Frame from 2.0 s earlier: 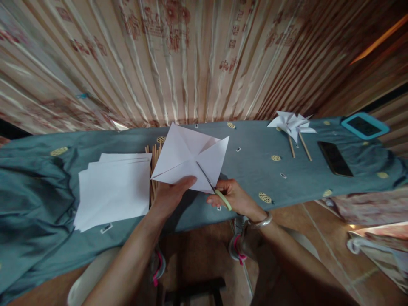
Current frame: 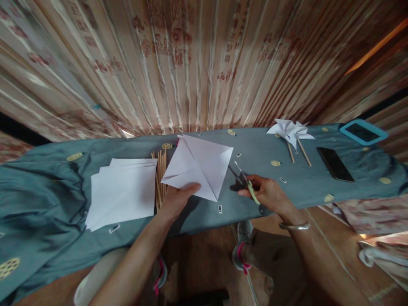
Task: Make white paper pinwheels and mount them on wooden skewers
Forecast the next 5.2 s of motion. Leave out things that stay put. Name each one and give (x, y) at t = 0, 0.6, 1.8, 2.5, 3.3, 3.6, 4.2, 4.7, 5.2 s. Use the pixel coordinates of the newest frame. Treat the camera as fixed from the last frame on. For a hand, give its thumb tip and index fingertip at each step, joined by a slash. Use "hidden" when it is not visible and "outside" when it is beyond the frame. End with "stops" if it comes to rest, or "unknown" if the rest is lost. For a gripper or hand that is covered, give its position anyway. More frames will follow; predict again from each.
white paper square with diagonal cuts: (198, 167) (213, 186) (209, 187) stops
scissors with light green handles: (248, 184) (247, 173) (240, 170) stops
green and white glue stick: hidden (176, 180) (177, 181) (209, 180) (230, 175) (226, 179) (222, 182) stops
left hand: (201, 185)/(192, 175) (211, 196)/(208, 184) (166, 168)/(154, 149) (209, 190)/(208, 200) (227, 222)/(228, 213) (229, 223)/(228, 212) stops
right hand: (238, 190)/(242, 184) (252, 177)/(253, 168) (179, 186)/(181, 177) (209, 181)/(208, 182) (229, 176)/(228, 169) (224, 181)/(223, 173) (223, 184)/(219, 173) stops

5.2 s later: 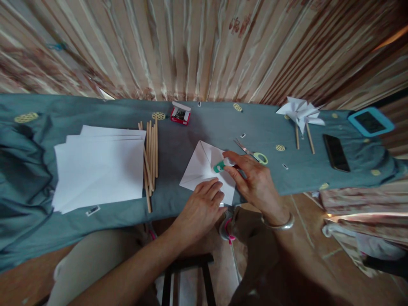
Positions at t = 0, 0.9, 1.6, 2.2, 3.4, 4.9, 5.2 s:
green and white glue stick: (222, 165) (220, 166) (219, 164) (221, 165) (220, 163) (221, 174) (216, 178)
left hand: (226, 209)/(224, 198) (226, 209)/(224, 198) (225, 210)/(223, 198) (226, 209)/(224, 198) (227, 209)/(225, 199) (207, 185)/(209, 171) (207, 188)/(208, 175)
right hand: (227, 168)/(218, 155) (224, 170)/(216, 159) (221, 165)/(220, 159) (224, 166)/(220, 153) (218, 167)/(219, 159) (234, 175)/(232, 166) (227, 178)/(224, 171)

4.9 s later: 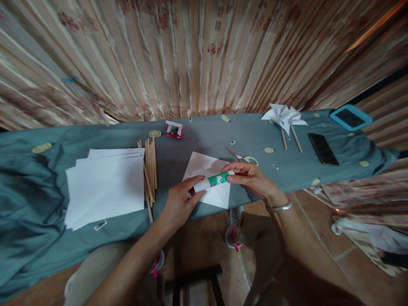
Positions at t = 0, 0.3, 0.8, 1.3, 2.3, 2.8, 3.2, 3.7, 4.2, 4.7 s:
green and white glue stick: (214, 180) (210, 184) (198, 181) (174, 166) stops
left hand: (203, 191)/(204, 179) (203, 194)/(203, 182) (192, 188)/(193, 178) (170, 172)/(169, 161) (219, 208)/(219, 193) (218, 206)/(220, 201) (213, 206)/(217, 201) (212, 205)/(216, 199) (209, 199)/(213, 192) (208, 198)/(215, 185)
right hand: (225, 180)/(223, 172) (219, 184)/(217, 177) (208, 177)/(205, 172) (231, 205)/(221, 185) (229, 202)/(220, 190) (227, 194)/(222, 195) (220, 187)/(217, 187) (217, 182)/(217, 174) stops

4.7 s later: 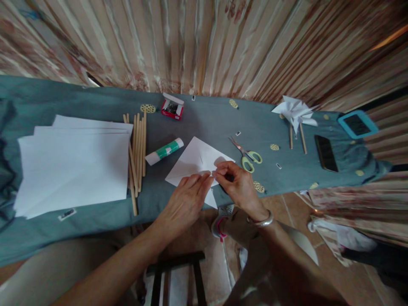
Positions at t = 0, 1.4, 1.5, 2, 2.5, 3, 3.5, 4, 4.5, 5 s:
white paper square with diagonal cuts: (200, 167) (201, 166) (201, 166) (203, 166) (202, 165) (203, 177) (216, 184) (217, 182) (216, 179) (211, 178)
left hand: (203, 192)/(213, 179) (205, 185)/(212, 176) (205, 185)/(211, 176) (204, 184)/(210, 173) (199, 176)/(207, 163) (191, 182)/(198, 168) (195, 184)/(203, 173) (209, 187)/(211, 185) (206, 183)/(210, 180) (205, 182)/(209, 177)
right hand: (215, 174)/(215, 168) (215, 174)/(214, 169) (215, 173)/(214, 168) (231, 164)/(229, 156) (225, 159)/(223, 148) (222, 172)/(218, 163) (236, 196)/(229, 191) (234, 200)/(227, 196) (230, 185)/(225, 187) (222, 180)/(218, 182)

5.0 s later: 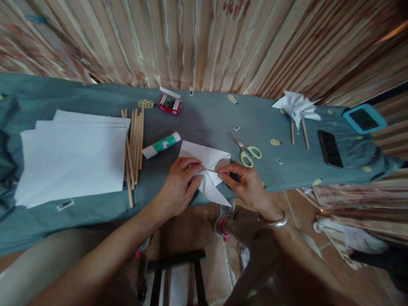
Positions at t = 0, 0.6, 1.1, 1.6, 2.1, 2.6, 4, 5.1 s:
white paper square with diagonal cuts: (206, 170) (205, 170) (205, 170) (206, 170) (207, 169) (206, 170) (204, 170) (198, 168)
left hand: (201, 175)/(206, 171) (195, 170)/(203, 165) (204, 175)/(207, 175) (209, 182)/(208, 176) (209, 174)/(207, 176) (195, 167)/(198, 163) (197, 168)/(202, 162) (188, 164)/(194, 158)
right hand: (219, 174)/(216, 176) (219, 173)/(217, 176) (219, 173)/(216, 176) (219, 173)/(216, 176) (217, 173)/(216, 175) (222, 159)/(216, 152) (235, 191)/(228, 172) (214, 180)/(206, 180)

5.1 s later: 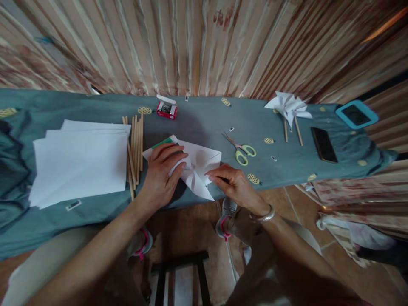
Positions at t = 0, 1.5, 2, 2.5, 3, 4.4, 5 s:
white paper square with diagonal cuts: (194, 167) (197, 169) (198, 168) (199, 169) (197, 168) (208, 167) (208, 166)
left hand: (185, 164)/(191, 158) (201, 186)/(200, 172) (202, 183)/(196, 174) (206, 182)/(202, 173) (200, 172)/(198, 171) (205, 178)/(208, 168) (205, 178)/(207, 168)
right hand: (210, 178)/(203, 178) (202, 171)/(198, 165) (203, 171)/(199, 165) (205, 168)/(203, 164) (211, 155)/(209, 146) (224, 194)/(215, 181) (223, 177)/(217, 178)

